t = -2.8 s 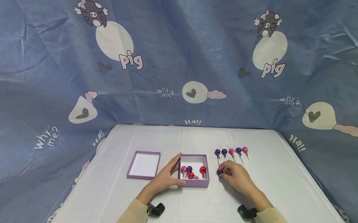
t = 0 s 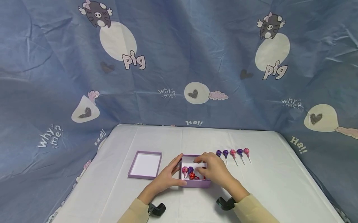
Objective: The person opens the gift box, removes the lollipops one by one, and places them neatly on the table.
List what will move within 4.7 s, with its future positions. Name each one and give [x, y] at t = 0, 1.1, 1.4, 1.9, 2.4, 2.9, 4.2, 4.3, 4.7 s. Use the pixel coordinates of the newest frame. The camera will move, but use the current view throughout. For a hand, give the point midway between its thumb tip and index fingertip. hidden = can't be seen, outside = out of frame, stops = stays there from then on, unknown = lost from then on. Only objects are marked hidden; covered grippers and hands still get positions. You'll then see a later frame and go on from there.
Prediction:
red lollipop: [192, 176] [192, 176] [192, 175] [192, 174] [192, 170] [193, 164] [203, 156] [205, 155] [212, 154]
right hand: [191, 166] [187, 176] [188, 177] [188, 176] [187, 172] [187, 165] [198, 157] [200, 157] [206, 156]

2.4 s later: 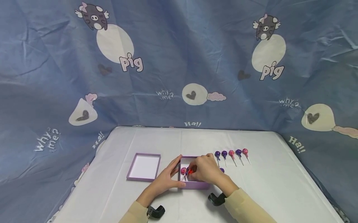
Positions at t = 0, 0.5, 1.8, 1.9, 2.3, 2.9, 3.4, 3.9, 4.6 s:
red lollipop: [191, 172] [191, 165] [202, 157] [204, 156] [210, 155] [221, 157] [226, 160] [229, 166] [229, 169]
right hand: [186, 173] [186, 167] [196, 158] [198, 158] [205, 157] [215, 158] [221, 162] [224, 168] [224, 171]

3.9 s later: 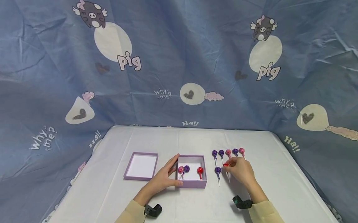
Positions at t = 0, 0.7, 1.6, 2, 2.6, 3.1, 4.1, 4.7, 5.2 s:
right hand: [221, 167] [221, 170] [222, 165] [219, 162] [205, 159] [190, 161] [180, 168] stops

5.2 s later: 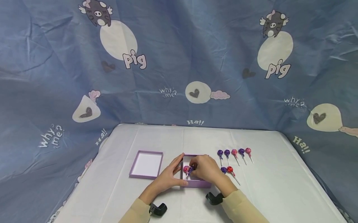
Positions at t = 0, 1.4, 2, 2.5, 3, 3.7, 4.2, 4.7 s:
purple lollipop: [192, 168] [202, 163] [212, 162] [220, 161] [229, 162] [238, 164] [242, 166] [241, 170]
right hand: [187, 170] [198, 163] [207, 162] [214, 162] [223, 162] [233, 164] [237, 166] [237, 170]

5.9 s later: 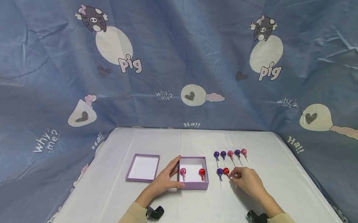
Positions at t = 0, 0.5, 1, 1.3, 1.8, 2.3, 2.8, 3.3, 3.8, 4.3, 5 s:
right hand: [227, 178] [224, 179] [232, 168] [234, 169] [232, 171] [232, 171] [227, 159] [206, 157] [193, 158] [184, 161] [178, 165]

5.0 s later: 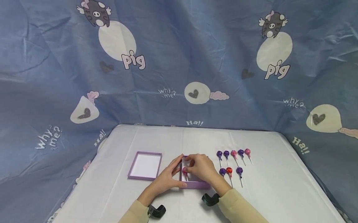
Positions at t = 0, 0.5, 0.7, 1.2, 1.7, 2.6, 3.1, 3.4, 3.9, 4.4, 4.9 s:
pink lollipop: [185, 170] [185, 170] [185, 170] [186, 171] [187, 166] [190, 160] [195, 157] [201, 155] [211, 154] [220, 154] [231, 155]
right hand: [180, 164] [181, 170] [181, 171] [182, 171] [182, 167] [184, 161] [190, 158] [195, 156] [205, 154] [215, 155] [226, 156]

